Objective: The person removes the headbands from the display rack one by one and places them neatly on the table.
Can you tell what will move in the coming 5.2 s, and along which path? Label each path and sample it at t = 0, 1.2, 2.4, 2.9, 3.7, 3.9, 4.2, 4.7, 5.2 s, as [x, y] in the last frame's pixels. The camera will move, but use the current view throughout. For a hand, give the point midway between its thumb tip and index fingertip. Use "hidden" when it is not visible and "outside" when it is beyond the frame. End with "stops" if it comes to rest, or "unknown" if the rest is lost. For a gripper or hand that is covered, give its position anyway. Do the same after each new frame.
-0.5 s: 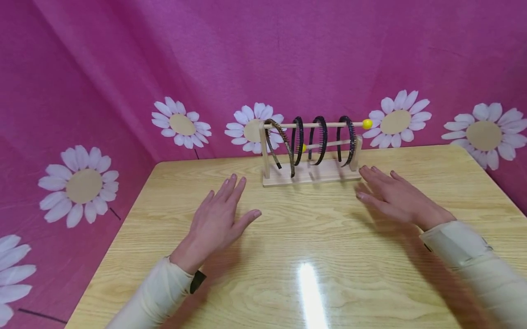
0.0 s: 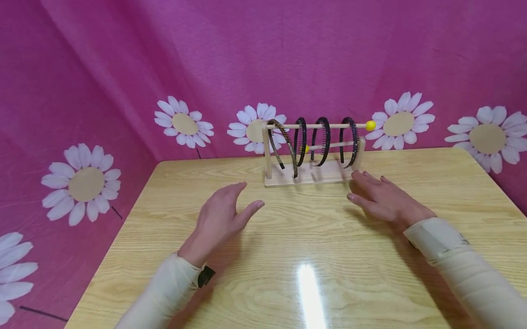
brown patterned toothed headband: [278, 125] [278, 125] [280, 123] [282, 117] [278, 100] [277, 94] [276, 87] [270, 74] [263, 66]
left hand: [257, 192] [285, 152] [294, 150] [292, 148] [287, 136] [286, 132] [284, 128] [279, 122] [268, 120]

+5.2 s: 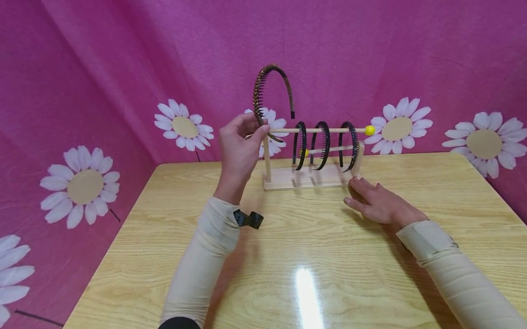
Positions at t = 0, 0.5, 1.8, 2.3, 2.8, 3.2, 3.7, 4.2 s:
brown patterned toothed headband: [264, 70] [248, 77] [284, 118] [299, 143] [312, 166] [312, 175] stops
left hand: [269, 123] [251, 127] [262, 162] [275, 182] [287, 199] [289, 204] [293, 204] [293, 202]

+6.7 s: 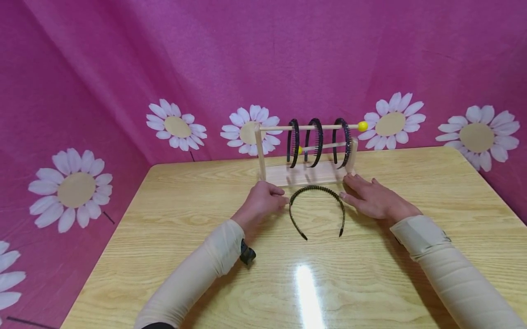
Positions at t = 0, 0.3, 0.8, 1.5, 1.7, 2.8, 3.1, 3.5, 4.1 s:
black toothed headband: [296, 124] [296, 124] [296, 124] [295, 125] [294, 124] [288, 97] [283, 90] [281, 82] [272, 76]
left hand: [290, 196] [291, 180] [298, 156] [301, 153] [300, 151] [293, 130] [291, 125] [289, 121] [279, 119]

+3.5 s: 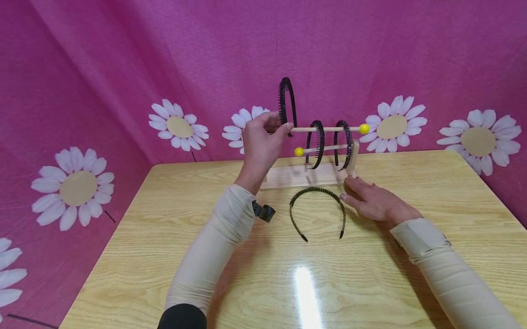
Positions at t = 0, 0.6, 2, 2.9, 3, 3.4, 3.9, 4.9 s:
black toothed headband: [283, 83] [274, 77] [257, 109] [262, 138] [262, 141] [261, 156] [263, 171] [264, 187]
left hand: [291, 122] [282, 120] [253, 146] [247, 165] [248, 169] [247, 179] [248, 191] [250, 200]

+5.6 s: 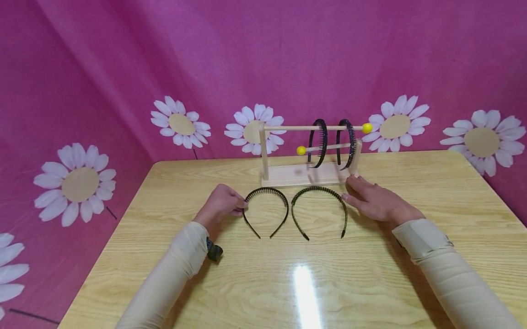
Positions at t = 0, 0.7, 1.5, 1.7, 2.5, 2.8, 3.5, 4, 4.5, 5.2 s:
black toothed headband: [323, 124] [323, 124] [323, 124] [323, 124] [323, 124] [323, 124] [325, 123] [322, 118] [322, 108] [323, 96]
left hand: [252, 203] [251, 193] [287, 171] [292, 167] [323, 153] [326, 151] [326, 148] [324, 143] [323, 136] [322, 126]

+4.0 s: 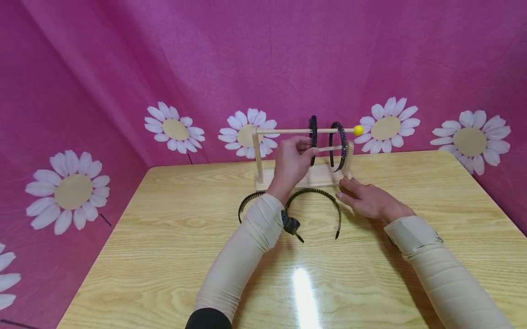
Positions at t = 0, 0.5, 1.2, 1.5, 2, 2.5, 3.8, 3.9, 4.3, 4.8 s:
black toothed headband: [314, 121] [313, 111] [313, 99] [310, 92] [307, 83] [300, 77] [269, 102] [267, 105] [259, 116] [248, 129]
left hand: [316, 146] [315, 138] [314, 129] [311, 124] [306, 118] [297, 117] [258, 136] [256, 138] [247, 147] [233, 157]

